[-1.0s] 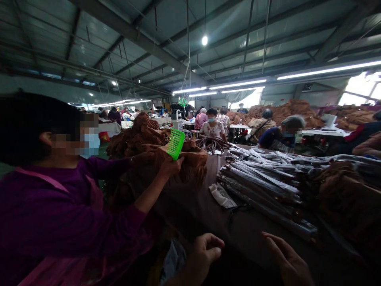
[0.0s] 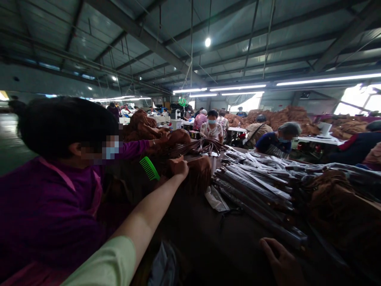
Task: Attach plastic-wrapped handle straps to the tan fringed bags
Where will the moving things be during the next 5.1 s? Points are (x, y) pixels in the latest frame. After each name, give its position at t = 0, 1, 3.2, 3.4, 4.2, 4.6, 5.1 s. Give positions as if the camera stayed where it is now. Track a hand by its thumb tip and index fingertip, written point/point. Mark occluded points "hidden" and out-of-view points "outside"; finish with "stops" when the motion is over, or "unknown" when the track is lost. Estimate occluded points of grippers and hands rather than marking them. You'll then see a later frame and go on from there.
tan fringed bag: (196, 171) hidden outside outside outside outside outside
right hand: (262, 240)/(260, 242) (256, 252)/(258, 239) unknown

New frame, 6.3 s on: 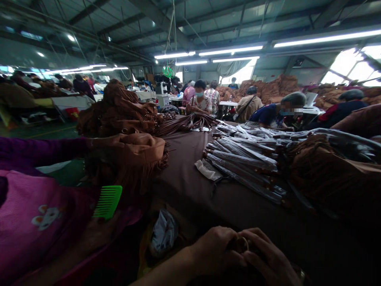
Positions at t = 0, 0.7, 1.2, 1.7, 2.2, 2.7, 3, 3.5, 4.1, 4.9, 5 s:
tan fringed bag: (241, 272) (237, 275) (238, 279) (236, 285) outside outside outside (232, 281) (242, 248) (226, 238) (226, 241)
left hand: (251, 268)/(245, 251) (246, 280)/(236, 245) (243, 270)/(240, 255) (244, 276)/(242, 259) outside/(241, 257) (247, 283)/(238, 256) (242, 266)/(236, 252) (240, 258)/(234, 251) (236, 253)/(233, 244) (232, 246)/(227, 243) (232, 251)/(227, 242)
right hand: (245, 251)/(237, 239) (241, 255)/(244, 272) (239, 258)/(234, 243) (240, 264)/(236, 249) (241, 265)/(240, 278) (239, 267)/(234, 259) (238, 264)/(235, 251) (237, 249)/(233, 238) (236, 215)/(233, 215) (230, 170)/(233, 175) (233, 175)/(237, 183)

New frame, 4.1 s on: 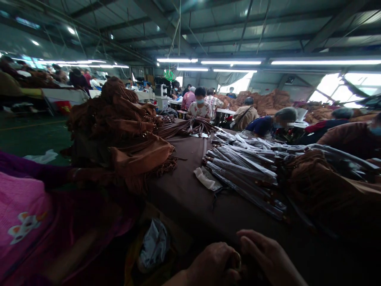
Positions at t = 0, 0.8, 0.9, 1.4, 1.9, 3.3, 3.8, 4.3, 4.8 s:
tan fringed bag: (247, 272) (227, 257) (227, 261) (227, 261) (228, 259) (234, 266) (233, 272) outside (230, 283)
plastic-wrapped handle strap: hidden (229, 177) (229, 184) (272, 220) (277, 222) (308, 248) (234, 230) (230, 246) (226, 246)
left hand: (241, 279)/(236, 266) (235, 268)/(228, 263) (235, 273)/(227, 262) (229, 261)/(229, 267) (232, 268)/(228, 267) (224, 257)/(225, 244) (226, 260)/(226, 245) (228, 268)/(227, 253) (226, 257)/(225, 250)
right hand: (242, 233)/(236, 232) (231, 181)/(234, 186) (234, 186)/(238, 195) (220, 194)/(223, 193) (226, 196)/(229, 200) (226, 229)/(233, 245) (232, 233)/(240, 242) (226, 248)/(233, 262) (226, 250)/(234, 264)

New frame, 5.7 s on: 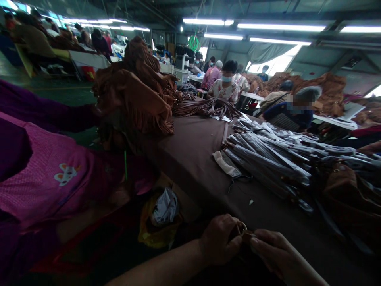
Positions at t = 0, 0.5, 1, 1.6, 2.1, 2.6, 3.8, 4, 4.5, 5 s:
tan fringed bag: (244, 266) (243, 271) (243, 282) outside outside outside outside outside outside outside
plastic-wrapped handle strap: (249, 235) (252, 240) (256, 265) (262, 274) (256, 259) (268, 265) (321, 265) (300, 279) (307, 278) (313, 282)
left hand: (245, 244)/(245, 227) (256, 269)/(242, 237) (254, 281)/(242, 252) outside/(243, 269) outside/(243, 248) (239, 255)/(231, 242) (327, 285)/(304, 269) outside/(290, 285) outside outside
right hand: (250, 238)/(252, 252) (252, 244)/(256, 260) (253, 266)/(261, 283) (263, 284)/outside (246, 256)/(255, 273) (294, 273)/(279, 277) outside outside outside outside

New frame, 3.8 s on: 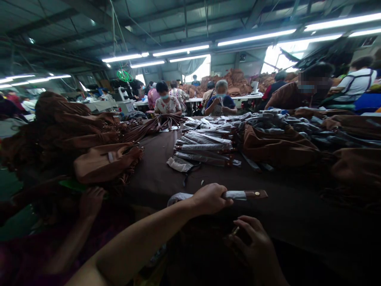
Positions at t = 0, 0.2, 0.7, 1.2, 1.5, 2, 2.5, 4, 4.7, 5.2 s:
tan fringed bag: (229, 258) (225, 258) (228, 255) (221, 251) (223, 250) (221, 250) (220, 250) (216, 252) (217, 246) (219, 248)
plastic-wrapped handle strap: (229, 195) (228, 213) (228, 208) (230, 208) (228, 209) (227, 211) (226, 210) (224, 209) (221, 207) (229, 214)
left hand: (232, 204)/(225, 204) (237, 224)/(227, 221) (237, 223)/(231, 223) (244, 223)/(227, 224) (239, 229)/(229, 225) (235, 232)/(231, 224) (237, 224)/(229, 232) (235, 226)/(231, 230) (230, 213)/(217, 208) (233, 233)/(225, 226)
right hand: (234, 233)/(235, 223) (230, 232)/(232, 220) (230, 231)/(232, 225) (226, 233)/(229, 228) (230, 230)/(232, 225) (231, 231)/(230, 220) (228, 233)/(227, 224) (226, 231)/(224, 222) (228, 231)/(224, 229) (225, 231)/(224, 221)

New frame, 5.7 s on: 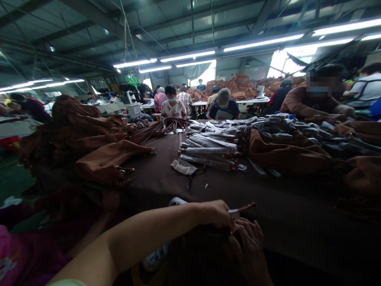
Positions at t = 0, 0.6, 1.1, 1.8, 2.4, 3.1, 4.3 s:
tan fringed bag: (221, 256) (221, 255) (222, 253) (221, 255) (222, 258) (221, 257) (214, 262)
plastic-wrapped handle strap: (234, 216) (232, 212) (226, 219) (179, 199) (181, 205) stops
right hand: (231, 236)/(229, 230) (234, 233)/(232, 229) (236, 237)/(234, 232) (233, 234)/(235, 234) (230, 235)/(233, 234) (231, 238)/(233, 238) (225, 238)/(226, 247)

